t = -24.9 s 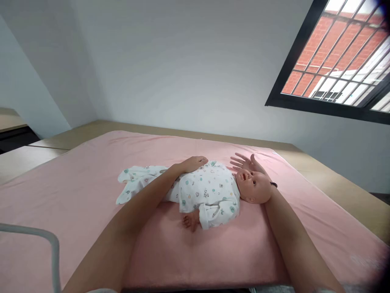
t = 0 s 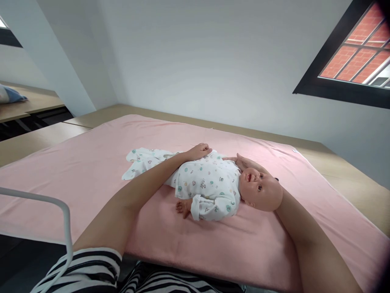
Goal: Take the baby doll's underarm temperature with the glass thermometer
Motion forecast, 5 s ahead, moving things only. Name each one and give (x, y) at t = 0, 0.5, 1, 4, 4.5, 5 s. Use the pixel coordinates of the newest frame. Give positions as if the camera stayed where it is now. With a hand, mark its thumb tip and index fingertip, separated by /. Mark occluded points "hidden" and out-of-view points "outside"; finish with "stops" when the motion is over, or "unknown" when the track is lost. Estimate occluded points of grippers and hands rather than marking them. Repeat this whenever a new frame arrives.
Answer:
left hand: (213, 150)/(207, 154) (204, 155)/(200, 155) (188, 174)/(194, 171) unknown

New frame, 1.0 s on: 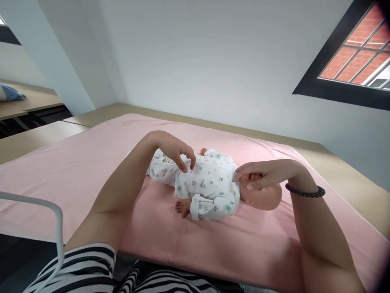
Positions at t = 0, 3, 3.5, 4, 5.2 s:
white patterned baby shirt: (207, 183) (208, 190) stops
right hand: (251, 188)/(234, 183) (229, 194)/(228, 185) (230, 188)/(227, 180) (236, 166)/(230, 155) (238, 166)/(227, 163)

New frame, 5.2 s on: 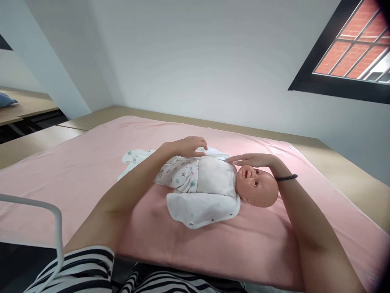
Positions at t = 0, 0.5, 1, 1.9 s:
glass thermometer with blue end: hidden (230, 157) (237, 121) (254, 60)
left hand: (205, 154)/(206, 153) (205, 154)/(206, 153) (220, 128)/(222, 123) (185, 47)/(191, 45)
right hand: (235, 164)/(224, 162) (238, 155)/(242, 155) (257, 120)/(268, 115) (289, 59)/(301, 64)

